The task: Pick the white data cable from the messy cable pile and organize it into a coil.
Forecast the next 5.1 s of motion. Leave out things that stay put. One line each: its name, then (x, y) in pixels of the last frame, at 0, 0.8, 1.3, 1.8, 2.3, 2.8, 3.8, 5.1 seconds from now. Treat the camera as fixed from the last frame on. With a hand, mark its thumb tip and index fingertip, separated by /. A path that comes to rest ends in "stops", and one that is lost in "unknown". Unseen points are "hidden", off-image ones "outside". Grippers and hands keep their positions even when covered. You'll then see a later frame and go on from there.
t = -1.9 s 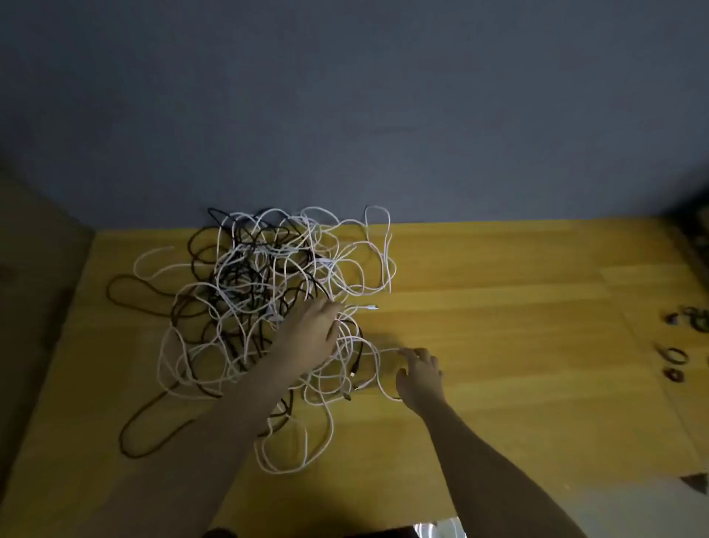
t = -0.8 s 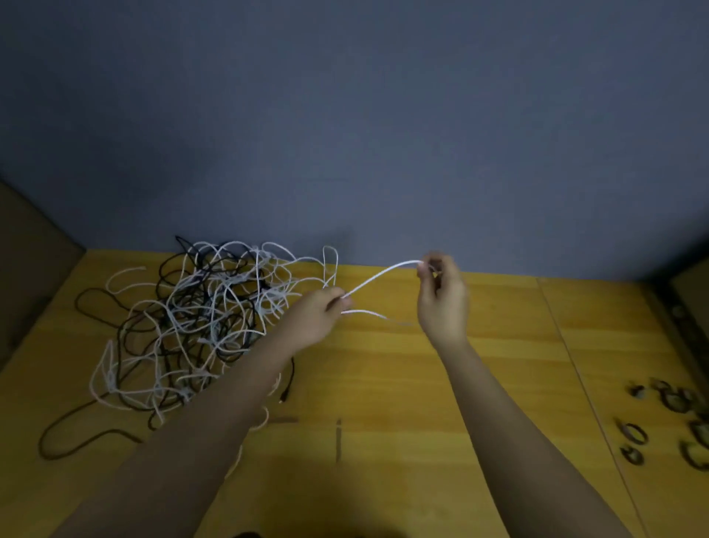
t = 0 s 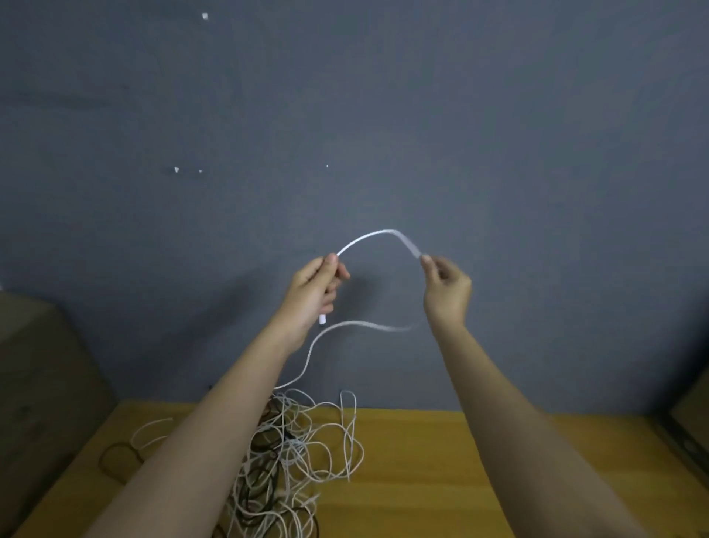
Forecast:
white data cable: (382, 232) (318, 438) (356, 404) (293, 439) (334, 409) (376, 223) (345, 125) (346, 356)
left hand: (333, 257)/(343, 277) (326, 371)/(338, 365) (339, 414)/(347, 444) (278, 384)/(293, 392) (318, 404)/(322, 437) (341, 231)/(351, 249) (323, 95)/(343, 122) (341, 327)/(347, 375)
right hand: (426, 259)/(423, 262) (333, 479)/(326, 463) (378, 382)/(377, 377) (312, 480)/(299, 491) (346, 401)/(349, 404) (399, 247)/(389, 265) (412, 131)/(395, 170) (380, 306)/(392, 311)

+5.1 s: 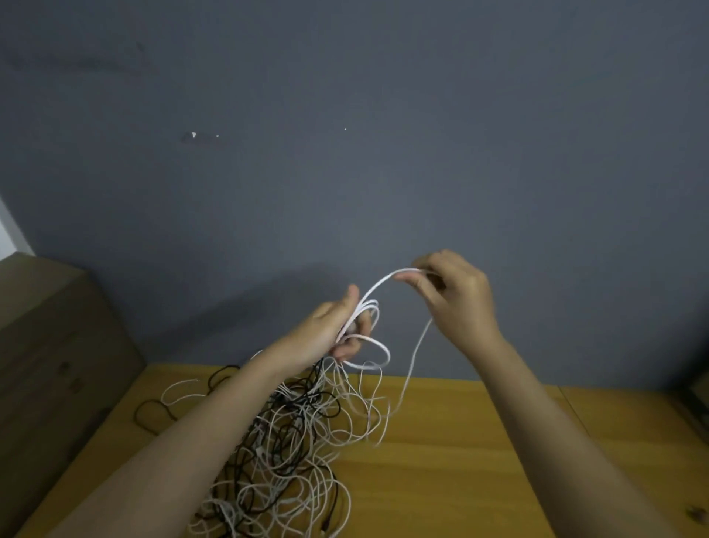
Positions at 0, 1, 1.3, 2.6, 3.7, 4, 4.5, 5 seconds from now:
white data cable: (366, 316) (368, 336) (365, 328) (367, 331) (344, 304) (354, 290) (323, 297) (347, 313)
left hand: (362, 287)/(367, 334) (359, 313)/(367, 343) (342, 293)/(348, 321) (355, 301)/(357, 326) (333, 284)/(340, 305) (342, 281)/(356, 286) (343, 307)/(337, 311) (343, 297)/(350, 312)
right hand: (400, 267)/(412, 274) (371, 337)/(368, 348) (377, 332)/(372, 339) (380, 337)/(371, 365) (414, 297)/(409, 309) (412, 284)/(400, 291) (360, 357)/(348, 354) (407, 308)/(399, 325)

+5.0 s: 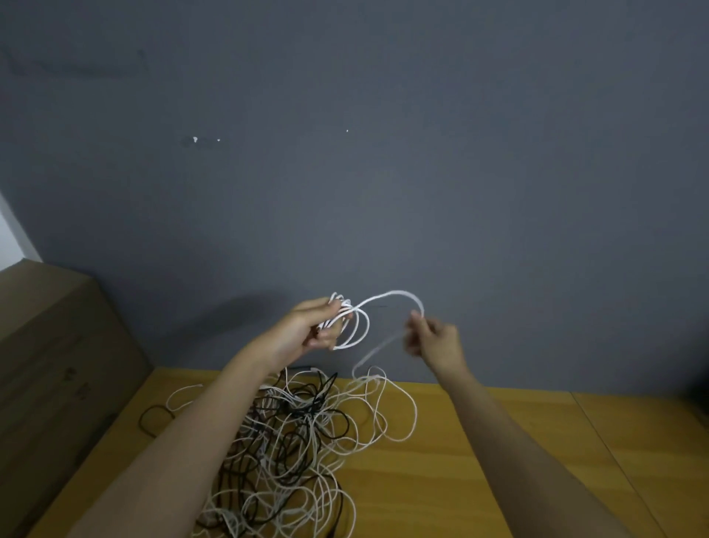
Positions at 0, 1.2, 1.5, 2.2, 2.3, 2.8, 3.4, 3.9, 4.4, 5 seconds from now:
white data cable: (349, 319) (340, 304) (368, 328) (364, 334) (360, 320) (337, 320) (353, 319) (362, 263) (350, 342) (339, 311)
left hand: (344, 303)/(351, 319) (354, 302)/(354, 318) (361, 288)/(365, 325) (356, 305)/(359, 324) (343, 289)/(348, 308) (357, 330)/(350, 325) (351, 292)/(340, 316) (356, 232)/(352, 263) (364, 343)/(351, 353) (323, 284)/(331, 312)
right hand: (412, 314)/(404, 331) (388, 309)/(389, 306) (374, 298)/(354, 302) (382, 317)/(363, 329) (380, 338)/(362, 353) (361, 386)/(359, 389) (419, 307)/(415, 331) (450, 220)/(434, 228) (445, 279)/(436, 287) (400, 324)/(397, 330)

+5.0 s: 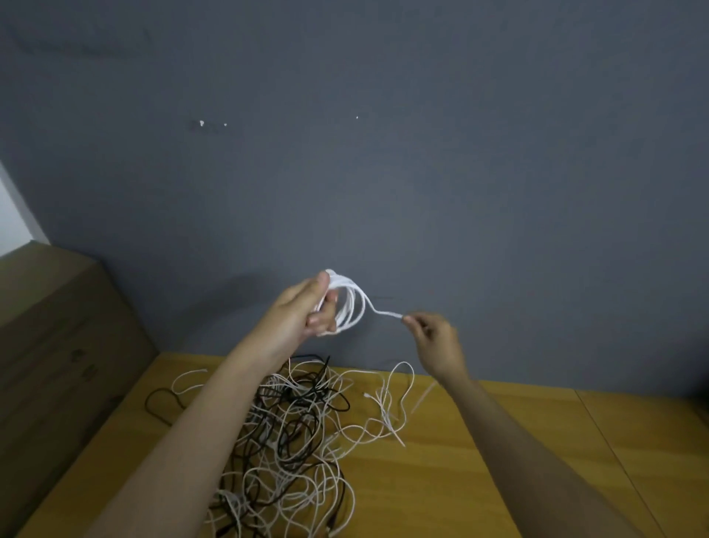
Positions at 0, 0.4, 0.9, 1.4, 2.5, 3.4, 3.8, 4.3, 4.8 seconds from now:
white data cable: (345, 302) (336, 292) (350, 336) (357, 124) (409, 118) (338, 299) (372, 354) (358, 256) (357, 173)
left hand: (329, 275)/(337, 303) (354, 293)/(351, 299) (378, 357)/(349, 351) (380, 117)/(360, 140) (422, 80)/(405, 111) (358, 311)/(353, 294) (378, 333)/(372, 354) (353, 232)/(354, 252) (367, 165)/(360, 185)
right hand: (405, 317)/(402, 323) (349, 393)/(343, 386) (411, 368)/(435, 377) (474, 138)/(467, 139) (507, 53)/(478, 77) (360, 358)/(356, 331) (402, 334)/(402, 340) (448, 253)/(437, 269) (442, 194)/(445, 211)

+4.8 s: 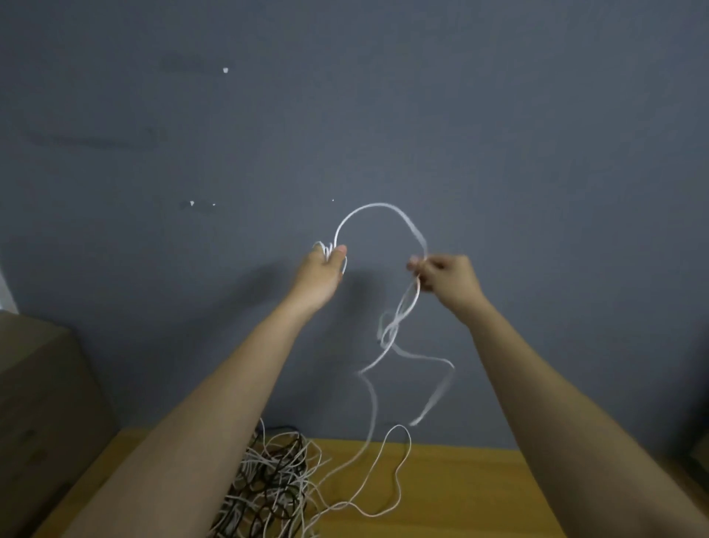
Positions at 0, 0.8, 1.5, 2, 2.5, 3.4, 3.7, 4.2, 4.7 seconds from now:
white data cable: (332, 251) (315, 320) (248, 354) (342, 366) (333, 361) (332, 336) (335, 374) (349, 389) (328, 344)
left hand: (340, 245)/(334, 263) (336, 318)/(321, 325) (271, 361)/(261, 361) (335, 335)/(335, 366) (354, 376)/(345, 370) (356, 342)/(349, 342) (357, 391)/(340, 395) (350, 360)/(347, 385) (353, 347)/(348, 344)
right hand: (408, 268)/(412, 283) (411, 316)/(399, 322) (407, 388)/(429, 405) (393, 373)/(397, 383) (361, 407)/(357, 402) (334, 441)/(336, 435) (371, 408)/(366, 410) (373, 401)/(368, 417) (333, 458)/(331, 466)

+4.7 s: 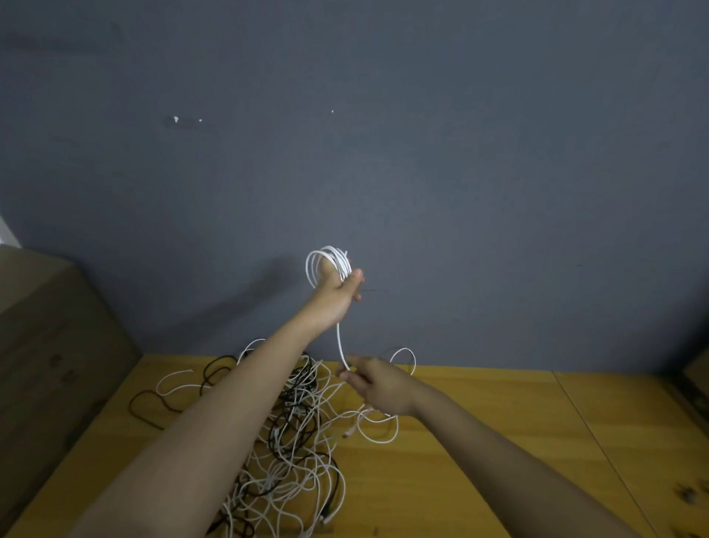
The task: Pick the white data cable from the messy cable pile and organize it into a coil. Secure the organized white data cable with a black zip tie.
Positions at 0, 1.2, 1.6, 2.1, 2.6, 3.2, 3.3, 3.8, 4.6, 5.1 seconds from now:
white data cable: (331, 266) (343, 293) (340, 279) (358, 299) (375, 358) (380, 420) (394, 440) (519, 535) outside outside
left hand: (357, 270)/(353, 267) (330, 261)/(337, 286) (323, 250)/(335, 269) (371, 287)/(373, 297) (380, 317)/(379, 368) (398, 380)/(385, 414) (412, 395)/(394, 434) (533, 488)/(516, 512) outside/(684, 534) outside
right hand: (340, 371)/(339, 378) (375, 348)/(375, 326) (388, 360)/(370, 347) (379, 348)/(363, 343) (395, 322)/(397, 326) (391, 409)/(397, 377) (408, 427)/(402, 406) (536, 508)/(516, 510) outside outside

